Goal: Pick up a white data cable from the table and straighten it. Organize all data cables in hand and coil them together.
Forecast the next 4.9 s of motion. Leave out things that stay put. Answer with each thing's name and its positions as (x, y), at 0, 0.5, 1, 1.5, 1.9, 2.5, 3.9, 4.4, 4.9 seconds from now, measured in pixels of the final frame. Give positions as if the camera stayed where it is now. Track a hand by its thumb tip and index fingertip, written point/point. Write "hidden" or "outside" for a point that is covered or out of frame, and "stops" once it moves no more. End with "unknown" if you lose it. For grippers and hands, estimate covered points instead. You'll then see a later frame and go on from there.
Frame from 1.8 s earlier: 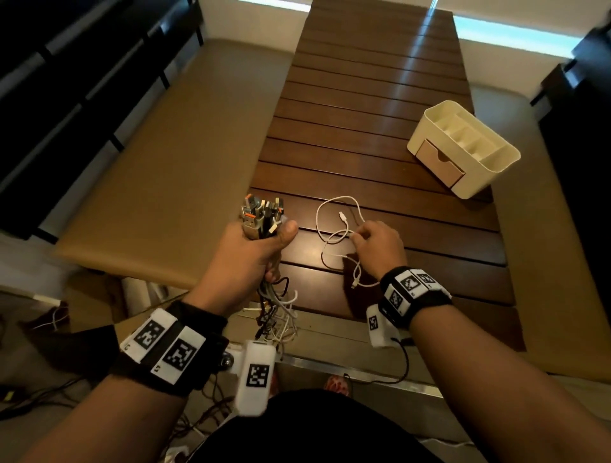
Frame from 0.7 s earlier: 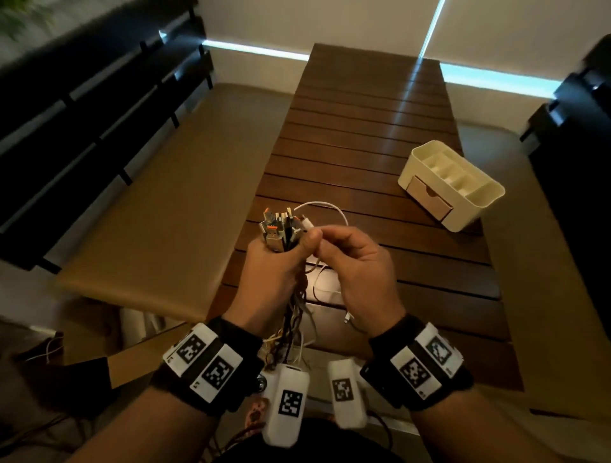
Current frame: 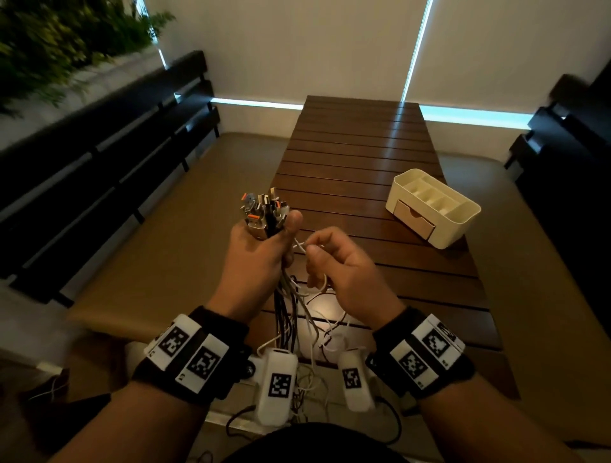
white data cable: (317, 291) (302, 275) (335, 237) (326, 249) (307, 333) (309, 286) (290, 359) hidden hidden
bundle of assorted data cables: (273, 253) (257, 245) (283, 256) (228, 249) (287, 257) (251, 270) (268, 270) (297, 256) (322, 205)
left hand: (295, 212)/(291, 230) (262, 195)/(264, 211) (316, 241)/(305, 252) (256, 219)/(249, 225) (316, 259)/(303, 263) (277, 252)/(272, 253) (300, 250)/(286, 255) (327, 215)/(308, 226) (364, 167)/(339, 181)
right hand: (309, 248)/(304, 248) (309, 279)/(309, 304) (313, 232)/(312, 246) (349, 258)/(344, 268) (321, 277)/(321, 283) (337, 334)/(338, 347) (351, 379)/(354, 355) (285, 325)/(294, 317) (329, 271)/(352, 182)

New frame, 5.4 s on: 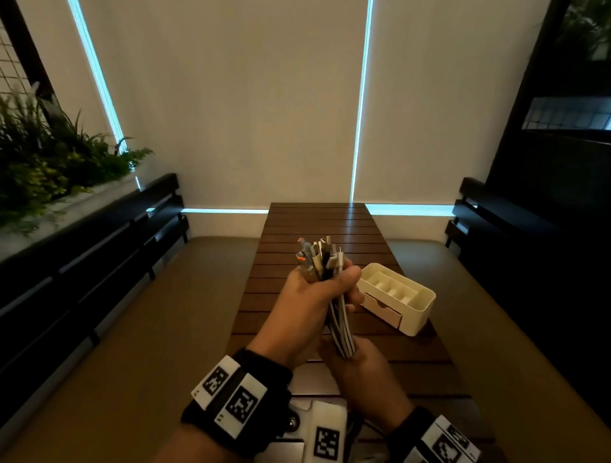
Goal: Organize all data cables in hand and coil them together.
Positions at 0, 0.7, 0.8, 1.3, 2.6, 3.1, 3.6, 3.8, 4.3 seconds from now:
bundle of assorted data cables: (332, 301) (315, 303) (316, 303) (326, 325) (316, 366) (294, 377) (319, 389) (327, 386) (346, 395)
left hand: (355, 272)/(357, 270) (333, 261)/(332, 264) (331, 262)/(329, 266) (345, 285)/(350, 293) (340, 337)/(338, 343) (319, 358)/(315, 365) (346, 372)/(336, 381) (356, 362)/(347, 362) (368, 370)/(362, 380)
right hand: (314, 337)/(325, 366) (297, 342)/(316, 358) (295, 350)/(311, 360) (343, 279)/(329, 251) (340, 329)/(328, 289) (305, 337)/(290, 304) (321, 341)/(301, 317) (341, 339)/(325, 303) (359, 334)/(335, 317)

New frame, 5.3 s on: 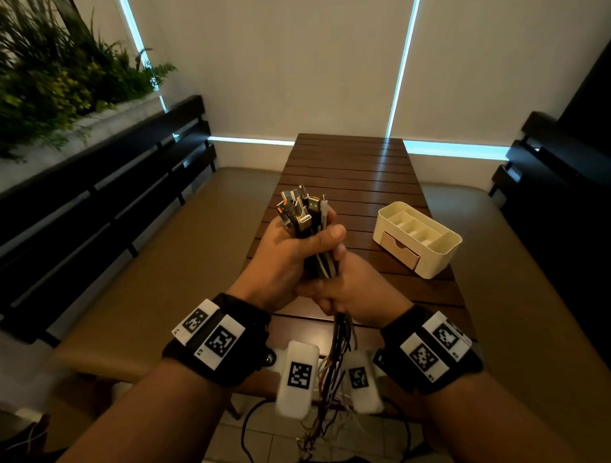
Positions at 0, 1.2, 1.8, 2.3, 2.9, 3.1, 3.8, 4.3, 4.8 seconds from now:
bundle of assorted data cables: (320, 258) (291, 267) (294, 267) (303, 269) (303, 277) (299, 276) (283, 254) (296, 276) (319, 281)
left hand: (344, 233)/(335, 219) (311, 239)/(322, 230) (317, 245)/(324, 237) (329, 254)/(339, 241) (331, 261)/(331, 255) (329, 258)/(330, 250) (287, 188)/(288, 194) (282, 233)/(283, 240) (327, 261)/(330, 260)
right hand: (297, 286)/(303, 280) (287, 221)/(270, 178) (316, 174)/(266, 191) (325, 193)/(290, 191) (292, 224)/(273, 196) (296, 214)/(281, 186) (281, 298)/(297, 304) (321, 267)/(318, 262) (322, 271)/(333, 268)

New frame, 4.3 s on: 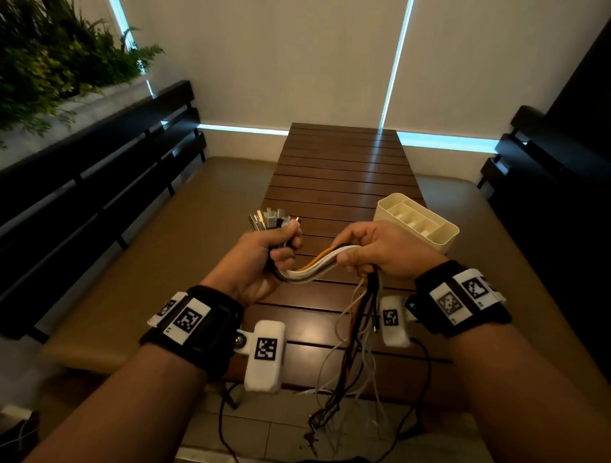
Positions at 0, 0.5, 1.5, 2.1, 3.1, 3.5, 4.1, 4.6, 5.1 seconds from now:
bundle of assorted data cables: (310, 267) (334, 272) (334, 227) (330, 236) (335, 251) (319, 241) (308, 238) (262, 218) (316, 266)
left hand: (296, 224)/(298, 231) (343, 253)/(346, 251) (342, 232)/(331, 199) (335, 249)/(348, 224) (353, 260)/(357, 238) (338, 237)/(344, 203) (328, 212)/(327, 199) (277, 193)/(280, 187) (318, 263)/(335, 250)
right hand: (336, 258)/(331, 253) (338, 262)/(347, 259) (353, 234)/(335, 241) (342, 220)/(333, 213) (344, 210)/(332, 187) (311, 305)/(305, 293) (332, 303)/(322, 239) (343, 274)/(342, 280) (343, 227)/(341, 231)

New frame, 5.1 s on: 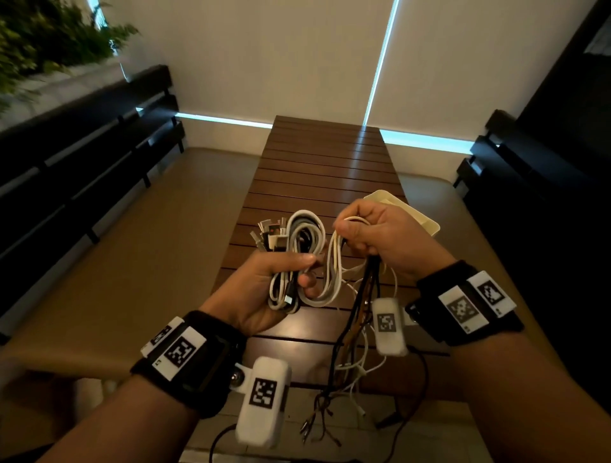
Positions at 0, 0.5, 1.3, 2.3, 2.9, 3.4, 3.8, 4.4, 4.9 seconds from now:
bundle of assorted data cables: (310, 263) (324, 266) (309, 230) (296, 236) (277, 227) (318, 240) (311, 237) (306, 230) (288, 227)
left hand: (313, 260)/(329, 246) (334, 272)/(352, 257) (325, 226)/(337, 205) (310, 235)/(323, 194) (287, 225)/(305, 189) (332, 257)/(343, 231) (326, 251)/(338, 217) (327, 237)/(336, 203) (314, 229)/(306, 204)
right hand: (337, 223)/(335, 226) (336, 224)/(340, 225) (327, 254)/(322, 253) (373, 209)/(368, 220) (323, 220)/(310, 230) (354, 196)/(324, 207) (333, 189)/(312, 192) (322, 189)/(295, 187) (352, 212)/(332, 212)

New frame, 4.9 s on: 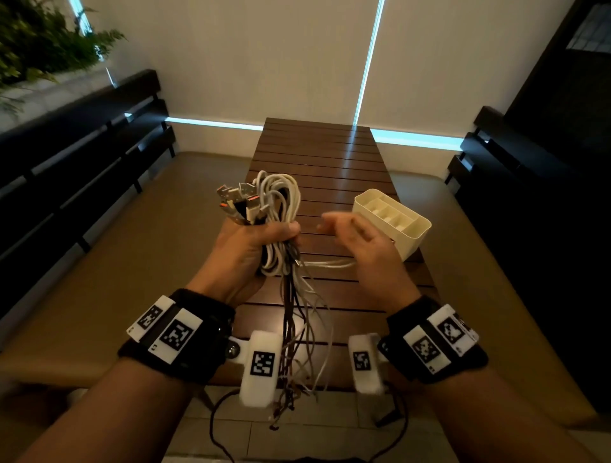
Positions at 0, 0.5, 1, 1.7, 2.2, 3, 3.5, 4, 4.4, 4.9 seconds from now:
bundle of assorted data cables: (277, 229) (272, 229) (275, 224) (234, 202) (251, 214) (255, 207) (224, 210) (281, 263) (291, 265) (295, 269)
left hand: (303, 230)/(295, 205) (295, 228)/(291, 213) (297, 223)/(296, 206) (258, 198)/(254, 194) (270, 210)/(268, 200) (276, 203)/(279, 201) (238, 200)/(239, 201) (286, 274)/(303, 239) (298, 281)/(317, 249) (303, 280)/(319, 249)
right hand: (340, 212)/(320, 212) (360, 261)/(362, 260) (352, 239)/(343, 203) (337, 252)/(316, 280) (339, 258)/(335, 249) (268, 279)/(284, 230) (317, 274)/(314, 270) (316, 231)/(315, 244) (312, 231)/(318, 242) (311, 255)/(315, 235)

